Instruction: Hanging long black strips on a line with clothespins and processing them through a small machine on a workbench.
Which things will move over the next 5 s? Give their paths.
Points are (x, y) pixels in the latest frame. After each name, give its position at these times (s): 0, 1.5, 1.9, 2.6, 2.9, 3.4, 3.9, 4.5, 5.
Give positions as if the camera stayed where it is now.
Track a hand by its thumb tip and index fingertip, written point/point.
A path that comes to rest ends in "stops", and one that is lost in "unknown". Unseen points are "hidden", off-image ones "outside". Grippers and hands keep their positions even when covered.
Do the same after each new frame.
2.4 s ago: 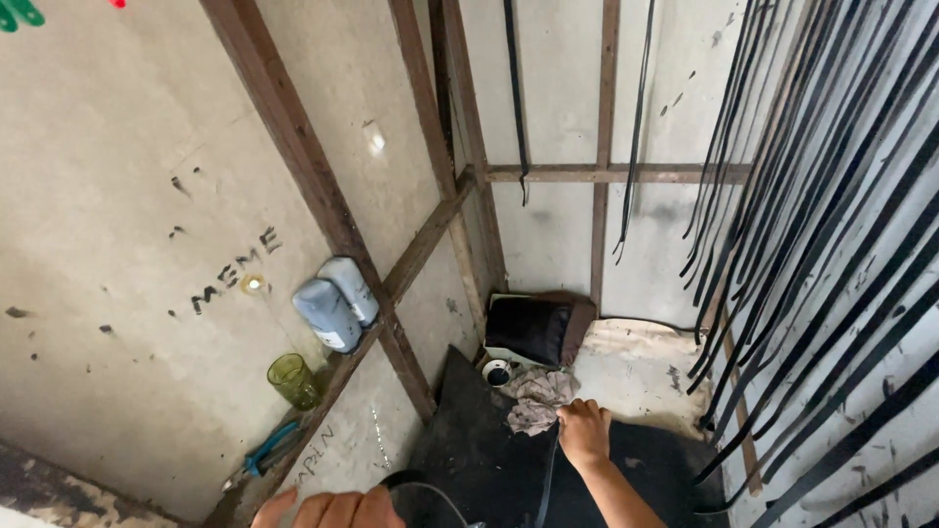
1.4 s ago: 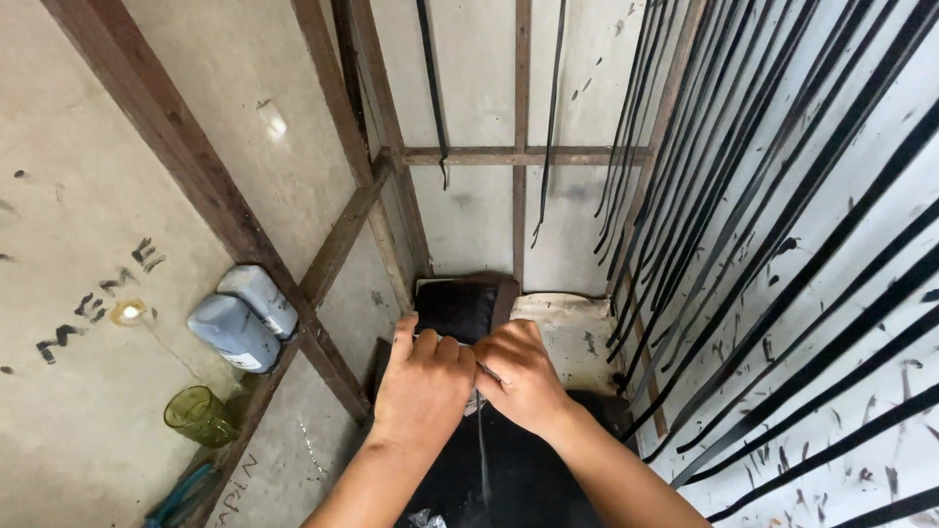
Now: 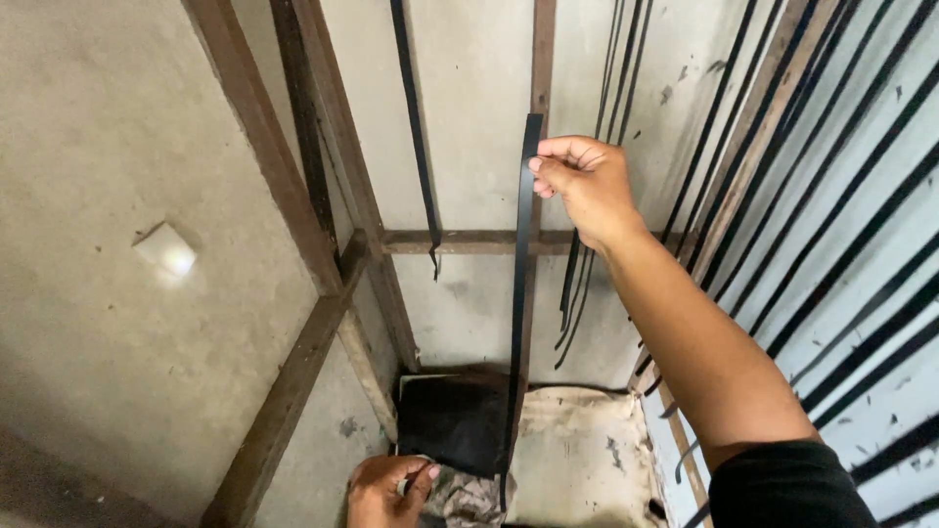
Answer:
long black strip: (519, 308) (508, 48) (517, 27) (522, 12) (529, 12) (536, 18) (528, 19) (525, 16) (518, 15)
left hand: (432, 465)/(422, 484) outside outside outside outside outside outside outside outside
right hand: (532, 163)/(536, 153) outside outside outside outside outside outside outside outside

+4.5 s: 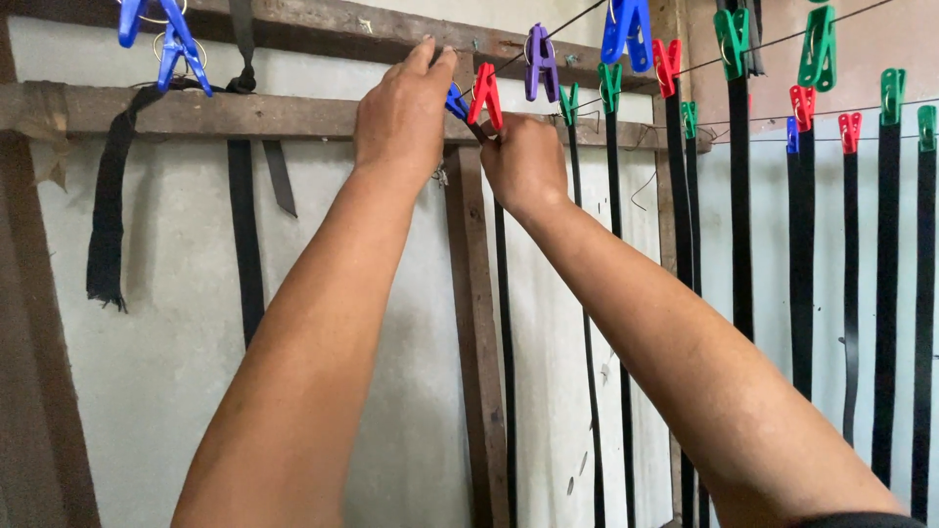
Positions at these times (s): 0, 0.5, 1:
long black strip: (506, 330) (497, 330) (483, 344)
left hand: (415, 114)/(449, 51) (411, 136)/(431, 70) (397, 166)/(402, 106)
right hand: (500, 145)/(494, 149) (480, 164)/(474, 146) (474, 177)/(467, 149)

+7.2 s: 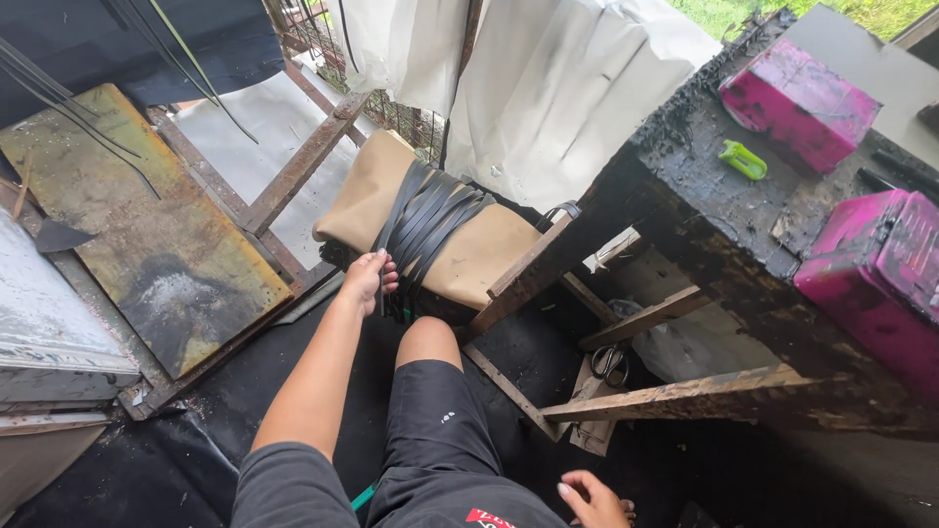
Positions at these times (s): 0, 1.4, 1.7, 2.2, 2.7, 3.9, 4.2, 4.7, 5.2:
long black strip: (390, 235) (465, 328) (459, 335) (473, 373) (527, 467) (780, 183) (845, 175) (822, 167) (796, 104)
left hand: (382, 250)/(390, 260) (351, 183)/(373, 184) (343, 182)/(366, 180) (397, 212)/(428, 219) (576, 352)/(594, 371) (816, 219)/(830, 183) outside outside (890, 134)/(891, 108)

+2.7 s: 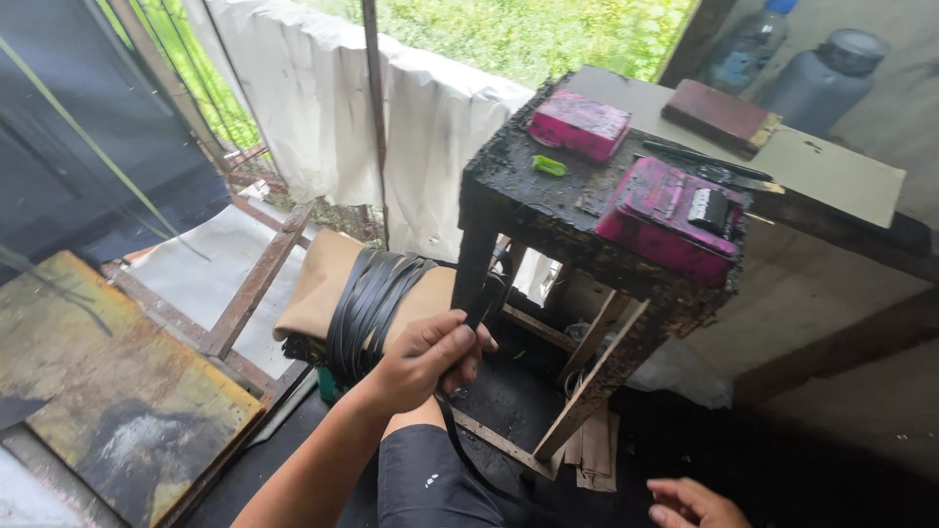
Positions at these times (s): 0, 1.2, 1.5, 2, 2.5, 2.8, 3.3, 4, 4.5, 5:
long black strip: (452, 433) (496, 160) (521, 147) (518, 147) (494, 119) (450, 69) (414, 56) (574, 164) (514, 140) (528, 136)
left hand: (466, 329)/(489, 344) (513, 172)/(514, 152) (549, 152)/(553, 128) (540, 149)/(543, 127) (511, 119)/(507, 108) (449, 71)/(445, 54) (394, 67)/(402, 44) (617, 187)/(638, 162) (655, 192)/(665, 189) (666, 197)/(677, 195)
right hand: (659, 505)/(651, 475) (823, 214)/(828, 189) (752, 193)/(750, 172) (706, 200)/(716, 176) (710, 204)/(716, 180) (703, 206)/(700, 178) (685, 199)/(669, 176) (685, 196)/(669, 192) (695, 201)/(682, 197) (719, 209)/(706, 206)

